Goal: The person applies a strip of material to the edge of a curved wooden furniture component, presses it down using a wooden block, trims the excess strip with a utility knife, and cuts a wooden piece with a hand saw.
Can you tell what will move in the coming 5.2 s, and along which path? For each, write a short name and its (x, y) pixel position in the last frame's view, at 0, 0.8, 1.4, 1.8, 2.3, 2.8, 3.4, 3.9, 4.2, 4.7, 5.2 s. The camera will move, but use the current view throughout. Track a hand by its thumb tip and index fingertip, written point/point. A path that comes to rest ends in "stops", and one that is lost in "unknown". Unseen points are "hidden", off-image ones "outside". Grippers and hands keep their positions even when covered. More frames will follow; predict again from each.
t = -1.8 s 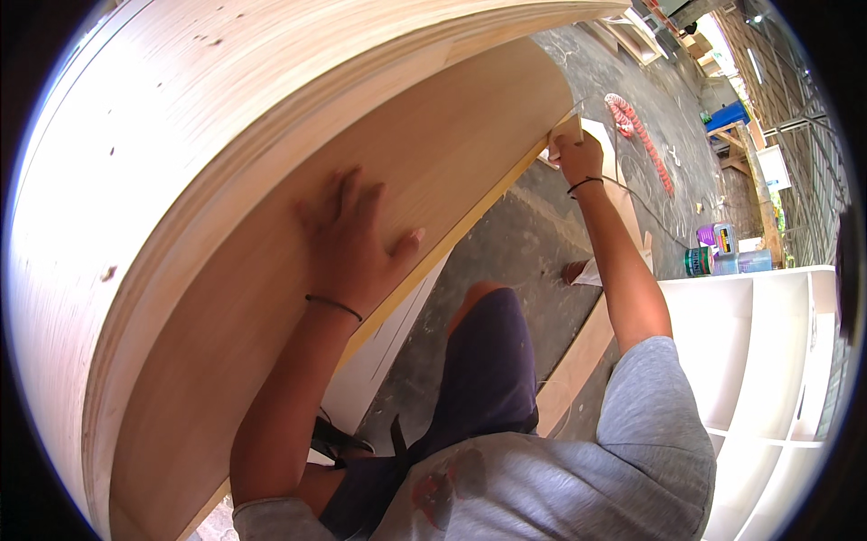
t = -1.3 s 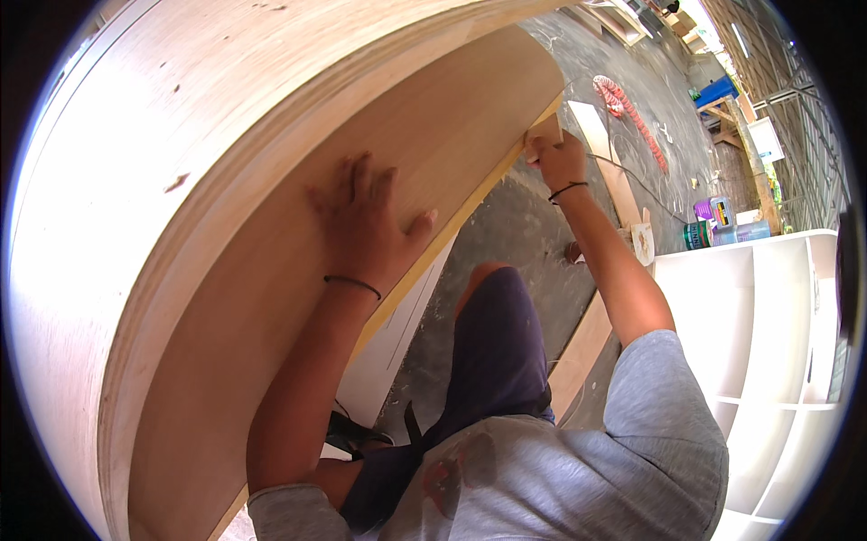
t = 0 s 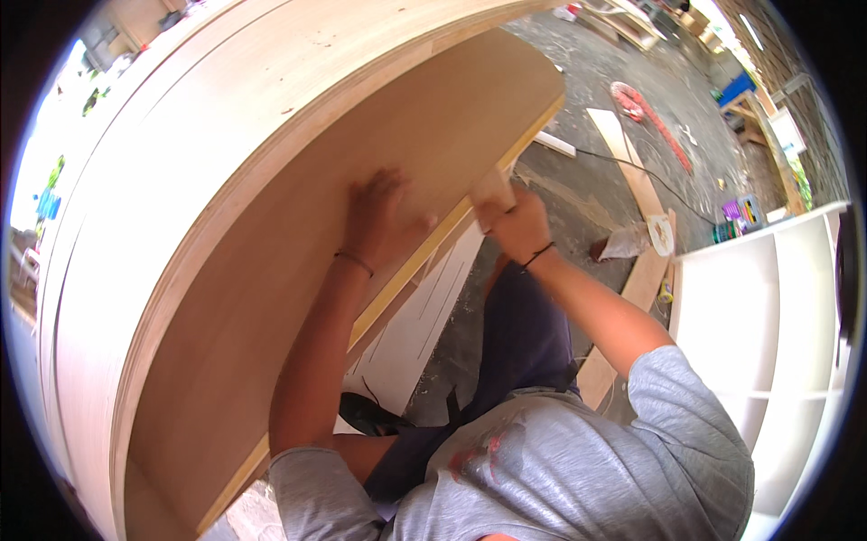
small square wooden block: (493, 192) (517, 161) (473, 206) (427, 264) (373, 326) (321, 381) (350, 403) (366, 362) (352, 352) (337, 345) (280, 421)
left hand: (423, 218)/(406, 180) (267, 334)/(238, 312) (220, 343)/(197, 317) (223, 341)/(201, 315) (227, 337)/(204, 307) (232, 330)/(205, 301) (222, 334)/(206, 318) (249, 446)/(227, 424) (249, 437)/(228, 423) unknown
right hand: (487, 201)/(487, 200) (511, 166)/(511, 171) (461, 214)/(467, 223) (411, 274)/(422, 276) (357, 336)/(373, 333) (306, 391)/(327, 387) (342, 418)/(347, 404) (361, 373)/(361, 358) (341, 360)/(346, 338) (322, 357)/(342, 343) (271, 427)/(290, 421)

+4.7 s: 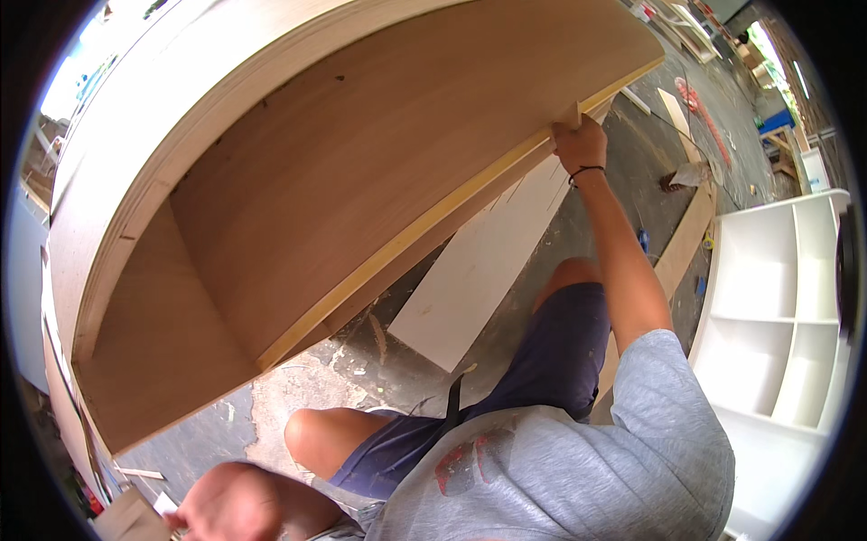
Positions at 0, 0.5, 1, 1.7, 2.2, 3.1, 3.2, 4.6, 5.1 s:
small square wooden block: (569, 118) (525, 154) (489, 181) (389, 260) (357, 311) (361, 287) (357, 289) (292, 247) (287, 208)
long wood veneer edging strip: hidden hidden hidden hidden hidden hidden hidden (183, 26) (247, 7)
left hand: outside (147, 471)/(79, 397) (147, 471)/(85, 411) (141, 466)/(83, 417) (138, 414)/(82, 403) (303, 353)/(279, 342) (304, 353)/(280, 342) (240, 378)/(167, 353) (90, 290)/(86, 271)
right hand: (557, 122)/(564, 123) (506, 162)/(521, 165) (462, 194)/(482, 196) (356, 284)/(378, 280) (349, 332)/(343, 316) (359, 294)/(357, 287) (357, 296)/(354, 290) (284, 282)/(272, 265) (225, 319)/(218, 278)

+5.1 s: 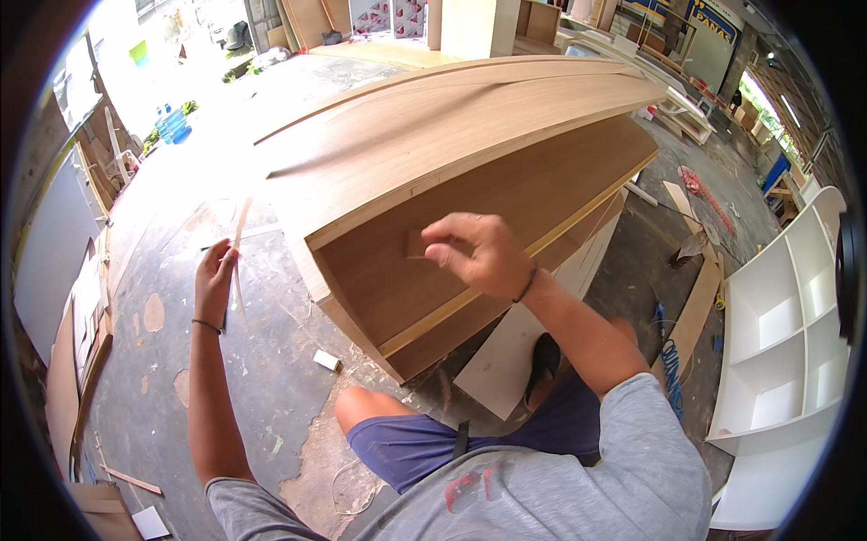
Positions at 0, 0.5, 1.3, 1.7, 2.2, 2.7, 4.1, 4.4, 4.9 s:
long wood veneer edging strip: (406, 115) (384, 220) (481, 265) (491, 284) (494, 288) (481, 287) (529, 299) (553, 296) (607, 278)
left hand: (234, 252)/(227, 242) (265, 346)/(253, 337) (316, 407)/(315, 399) (299, 412)/(295, 405) (289, 409)/(287, 397) (263, 431)/(255, 416) (251, 454)/(256, 453) (256, 461)/(261, 459) (250, 494)/(253, 490)
right hand: (433, 252)/(429, 236) (484, 135)/(443, 136) (629, 98)/(606, 72) (679, 106)/(661, 83) (690, 115)/(671, 97) (624, 164)/(602, 157) (677, 171)/(680, 157) (677, 164)/(684, 143) (691, 171)/(695, 145)

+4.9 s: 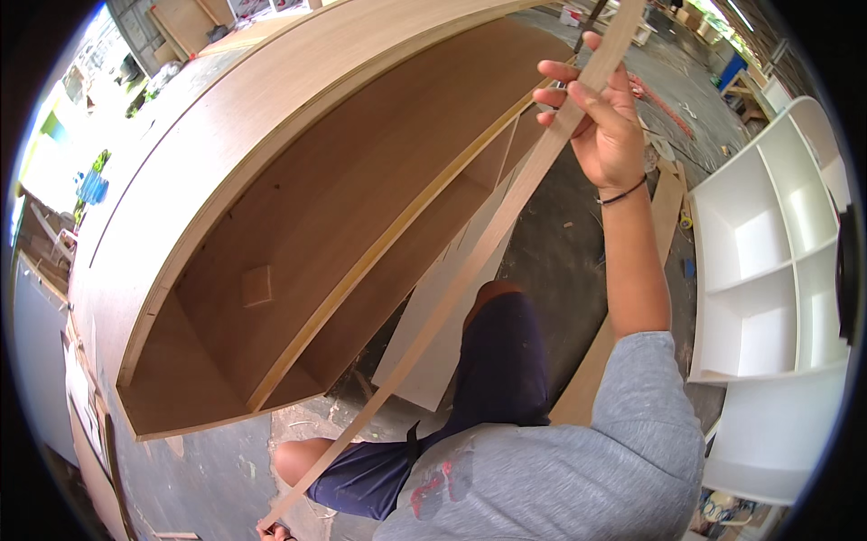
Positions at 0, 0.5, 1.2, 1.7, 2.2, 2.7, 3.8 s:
long wood veneer edging strip: (461, 281) (392, 289) (386, 356) (383, 357) (395, 327) (409, 306) (327, 306)
left hand: (249, 524)/(251, 519) (243, 512)/(242, 502) (281, 468)/(279, 461) (295, 437)/(291, 431) (285, 454)/(285, 431) (270, 511)/(261, 494) (264, 402)/(263, 400)
right hand: (577, 85)/(583, 38) (615, 46)/(604, 41) (482, 106)/(473, 92) (406, 323)/(401, 325) (405, 317)/(405, 316) (441, 295)/(419, 285) (366, 271)/(337, 275)

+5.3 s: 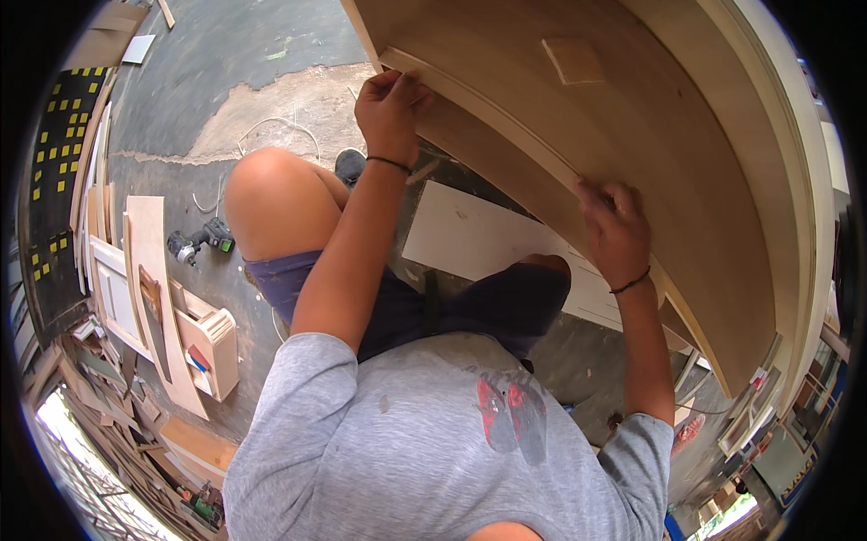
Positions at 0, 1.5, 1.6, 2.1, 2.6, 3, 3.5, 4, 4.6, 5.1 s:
long wood veneer edging strip: (555, 165) (549, 160) (549, 160) (555, 165) (552, 165) (556, 164) (555, 165) (533, 150) (486, 117) (542, 151)
left hand: (411, 73)/(400, 75) (426, 77)/(434, 91) (410, 69)/(422, 82) (405, 68)/(413, 76) (401, 64)/(407, 82) (521, 142)/(520, 107) (516, 149)/(529, 123) (507, 138)/(509, 110) (402, 73)/(407, 81) (386, 80)/(402, 85)
right hand: (589, 209)/(580, 184) (584, 208)/(576, 181) (585, 208)/(576, 181) (586, 211)/(577, 188) (581, 204)/(572, 185) (578, 204)/(573, 184) (571, 203)/(570, 186) (535, 189)/(548, 156) (498, 179)/(504, 121) (432, 133)/(420, 66)

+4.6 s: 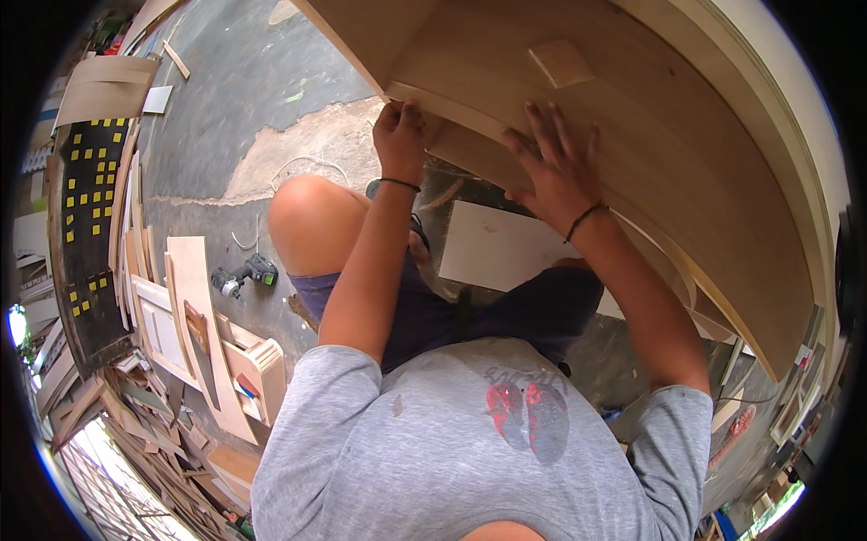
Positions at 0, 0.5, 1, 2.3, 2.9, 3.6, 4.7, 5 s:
long wood veneer edging strip: (494, 133) (552, 156) (563, 176) (646, 228) (647, 230) (663, 240) (659, 242) (632, 214)
left hand: (412, 102)/(418, 109) (398, 111)/(414, 113) (379, 102)/(395, 92) (585, 197)/(588, 184) (594, 200)/(598, 191) (600, 207)/(611, 197) (629, 232)/(647, 229) (589, 212)/(600, 191)
right hand: (515, 189)/(511, 134) (448, 155)/(426, 94) (415, 139)/(410, 102) (716, 298)/(720, 302) (715, 294)/(716, 296) (713, 286)/(721, 302) (651, 262)/(668, 252) (640, 262)/(663, 242)

